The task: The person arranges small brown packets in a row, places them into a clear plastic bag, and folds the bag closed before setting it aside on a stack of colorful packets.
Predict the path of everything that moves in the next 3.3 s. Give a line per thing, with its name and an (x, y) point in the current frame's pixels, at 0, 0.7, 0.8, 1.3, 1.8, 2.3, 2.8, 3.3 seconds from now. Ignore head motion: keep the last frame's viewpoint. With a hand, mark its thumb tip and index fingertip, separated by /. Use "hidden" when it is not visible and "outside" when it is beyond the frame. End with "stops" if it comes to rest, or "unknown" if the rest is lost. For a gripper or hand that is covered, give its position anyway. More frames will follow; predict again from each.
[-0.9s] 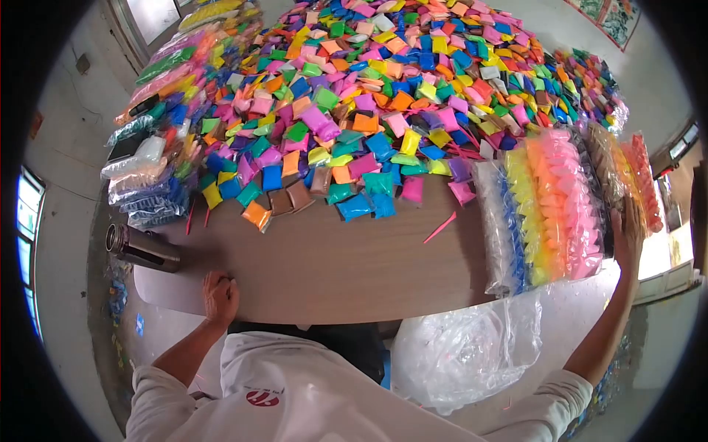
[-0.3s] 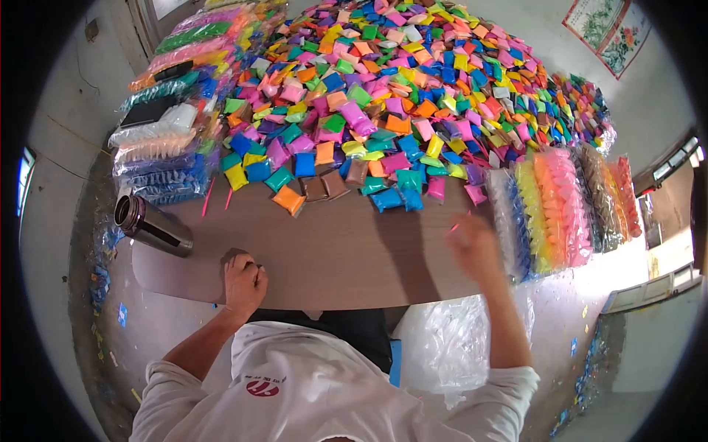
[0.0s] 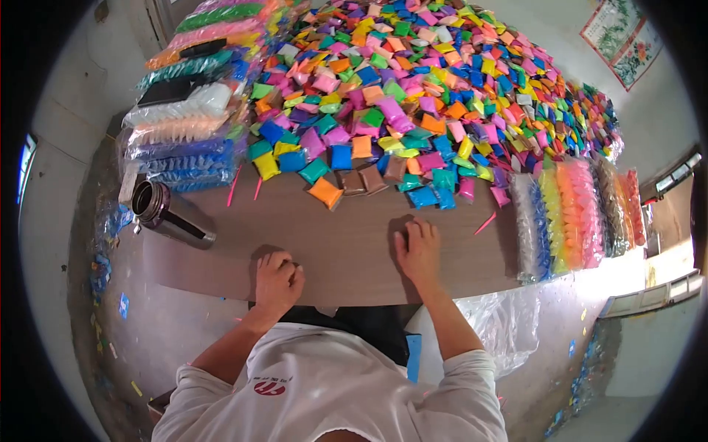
left hand: (298, 271)/(293, 272) (300, 275)/(292, 279) (300, 274)/(292, 279) (311, 269)/(304, 274) (348, 269)/(339, 275) (400, 268)/(387, 269) (401, 269)/(388, 272) (357, 251)/(348, 253)

